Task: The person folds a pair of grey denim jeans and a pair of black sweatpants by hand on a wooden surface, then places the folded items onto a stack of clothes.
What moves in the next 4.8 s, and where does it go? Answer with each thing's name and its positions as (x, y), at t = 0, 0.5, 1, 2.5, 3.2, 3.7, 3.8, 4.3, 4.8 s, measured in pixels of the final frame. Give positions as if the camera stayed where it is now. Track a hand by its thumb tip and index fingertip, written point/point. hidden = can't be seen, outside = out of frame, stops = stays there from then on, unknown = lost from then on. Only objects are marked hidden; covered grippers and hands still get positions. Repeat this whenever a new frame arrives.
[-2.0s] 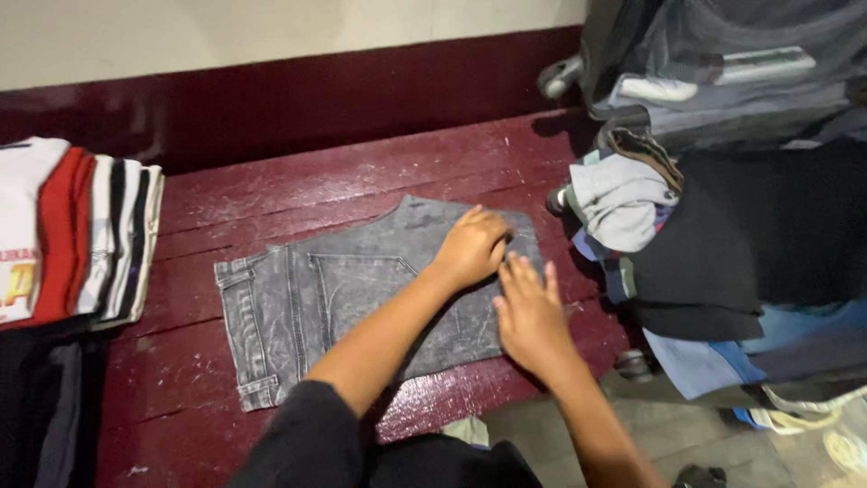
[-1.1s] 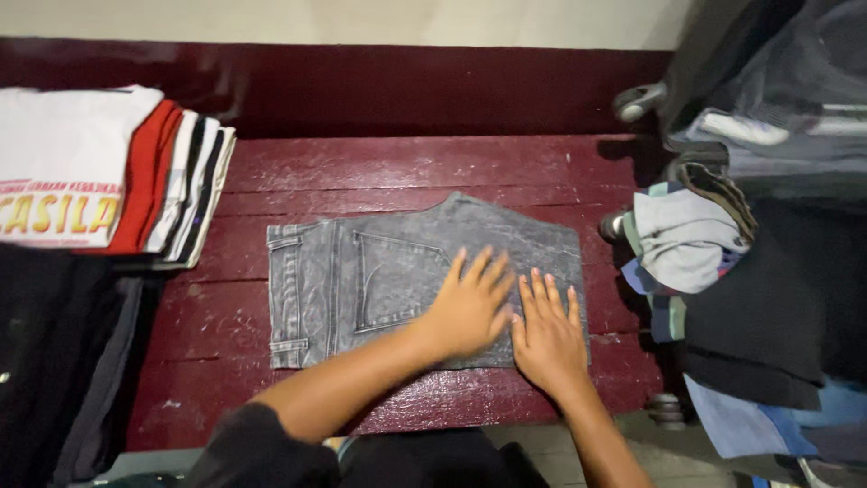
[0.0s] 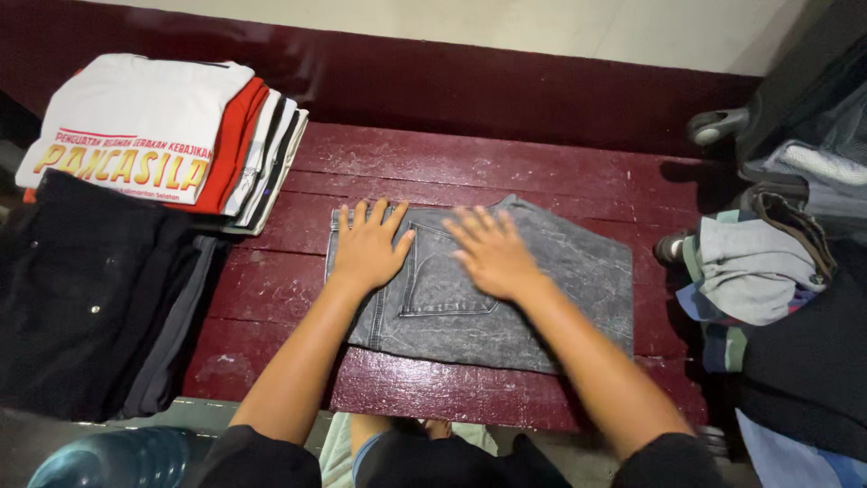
left hand: (412, 235)/(403, 200) (415, 235)/(405, 201) (414, 237)/(403, 204) (403, 292)/(403, 262) (540, 256)/(535, 213) (619, 287)/(637, 257) (618, 288)/(635, 258) (507, 294)/(519, 260) (410, 238)/(401, 202)
right hand: (454, 251)/(447, 219) (529, 252)/(551, 212) (573, 252)/(606, 221) (559, 321)/(568, 283) (612, 357)/(638, 320) (575, 358)/(612, 327) (567, 390)/(606, 355) (605, 362)/(612, 352) (590, 251)/(595, 223)

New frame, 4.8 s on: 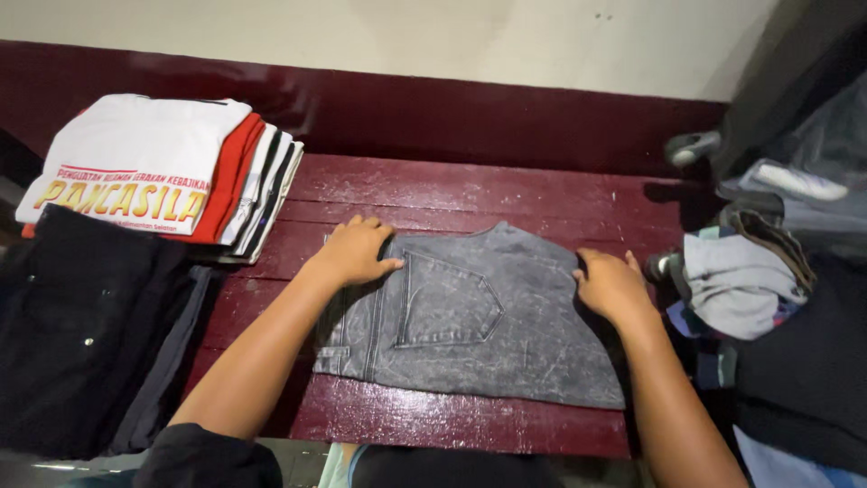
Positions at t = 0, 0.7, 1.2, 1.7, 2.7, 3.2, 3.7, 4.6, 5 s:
grey denim jeans: (474, 314) (481, 212) (437, 297) (440, 318) stops
left hand: (399, 268)/(389, 233) (323, 212)/(326, 174) (332, 357)/(332, 325) (386, 282)/(386, 249) (388, 298)/(390, 263) (470, 287)/(473, 256) (468, 287)/(468, 253) (432, 359)/(429, 311) (365, 325)/(352, 283)
right hand: (576, 271)/(579, 244) (646, 225)/(642, 196) (575, 349)/(564, 335) (416, 308)/(410, 268) (568, 340)/(586, 306) (483, 306)/(484, 267) (490, 315)/(500, 268) (541, 332)/(551, 295) (423, 312)/(426, 268)

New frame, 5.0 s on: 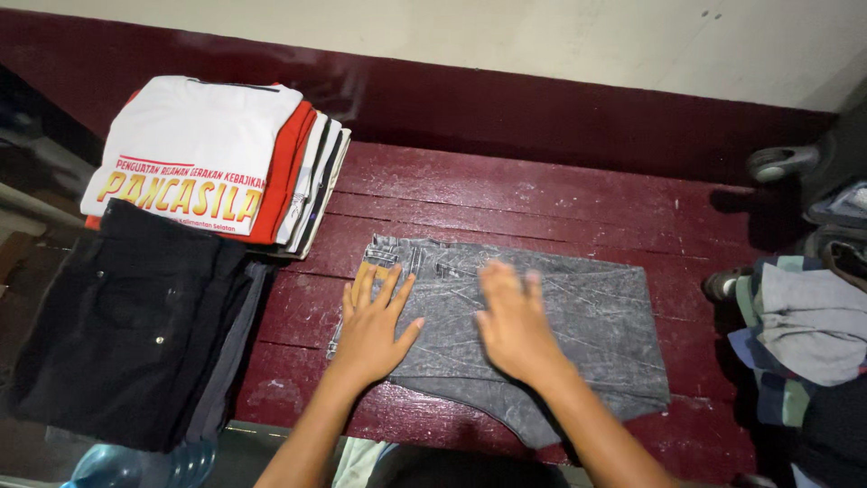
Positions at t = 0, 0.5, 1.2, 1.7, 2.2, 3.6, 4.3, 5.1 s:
grey denim jeans: (504, 333) (504, 333) (504, 333) (504, 333) (504, 333) (506, 336) (601, 311) (566, 337)
left hand: (421, 322)/(409, 276) (421, 322)/(410, 276) (398, 291)/(372, 263) (392, 274)/(378, 245) (473, 316)/(471, 274) (387, 302)/(368, 294) (614, 321)/(627, 282) (522, 237)/(512, 236)
right hand: (480, 314)/(486, 268) (556, 256)/(577, 222) (545, 336)/(554, 296) (530, 339)/(538, 301) (523, 356)/(513, 317) (514, 305)/(531, 265) (525, 292)/(519, 262) (519, 296)/(526, 270)

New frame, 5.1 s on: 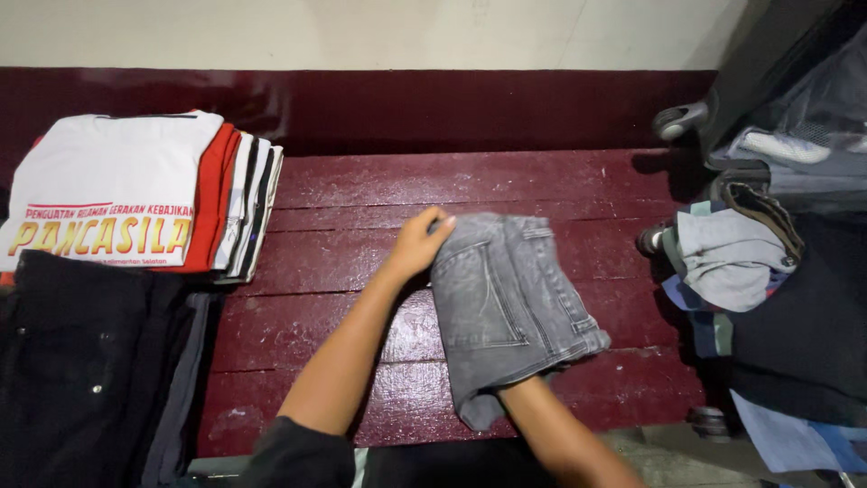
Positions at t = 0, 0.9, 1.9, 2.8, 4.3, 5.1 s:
grey denim jeans: (512, 309) (466, 329) (457, 291) stops
left hand: (456, 225)/(448, 226) (404, 325)/(386, 313) (447, 316)/(442, 277) (482, 262)/(480, 227) (416, 327)/(385, 292) (405, 326)/(388, 287)
right hand: (464, 281)/(467, 255) (514, 333)/(543, 303) (543, 305)/(540, 265) (538, 330)/(543, 286) (379, 289)/(364, 257) (399, 265)/(413, 218)

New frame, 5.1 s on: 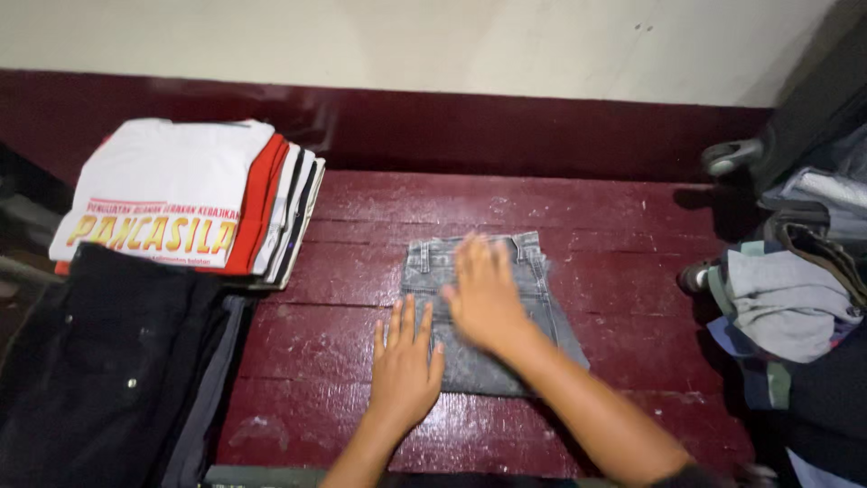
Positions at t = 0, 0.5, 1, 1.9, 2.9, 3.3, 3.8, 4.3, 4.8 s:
left hand: (440, 347)/(425, 305) (440, 347)/(424, 301) (536, 272)/(542, 239) (518, 282)/(518, 245) (435, 378)/(423, 323) (449, 291)/(440, 259) (447, 291)/(442, 256) stops
right hand: (438, 284)/(457, 238) (536, 346)/(548, 303) (500, 356)/(518, 317) (561, 386)/(576, 343) (547, 365)/(540, 321) (518, 282)/(518, 253) (511, 289)/(506, 257) (434, 440)/(426, 385) (516, 367)/(518, 321)

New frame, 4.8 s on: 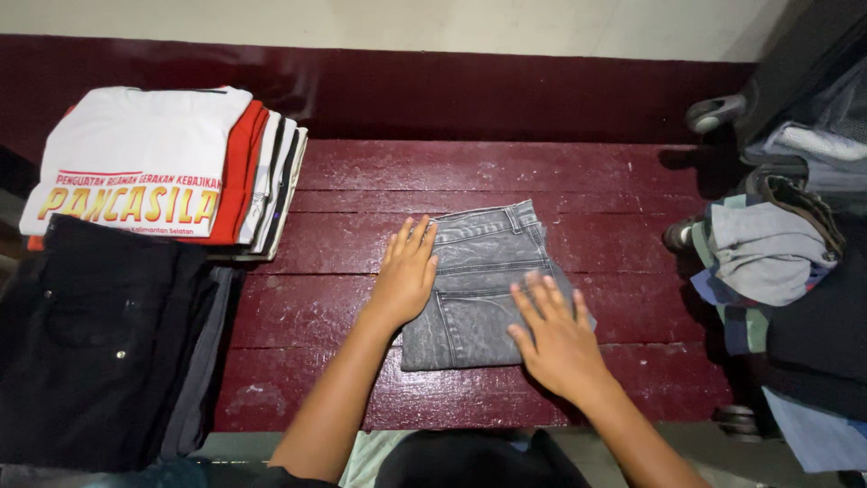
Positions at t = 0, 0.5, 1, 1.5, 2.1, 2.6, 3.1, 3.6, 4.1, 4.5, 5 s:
left hand: (435, 258)/(433, 225) (483, 318)/(483, 276) (481, 311)/(484, 280) (537, 246)/(540, 213) (476, 315)/(449, 271) (441, 327)/(401, 289) (441, 331)/(405, 289) (438, 345)/(413, 307) (419, 326)/(393, 291) (429, 309)/(398, 266) (430, 310)/(384, 268)
right hand: (509, 329)/(511, 285) (515, 337)/(516, 295) (559, 320)/(574, 288) (531, 371)/(543, 323) (541, 383)/(535, 335) (405, 276)/(391, 243) (414, 257)/(420, 210) (431, 310)/(427, 263) (529, 296)/(543, 262) (519, 309)/(537, 272) (521, 310)/(529, 276)

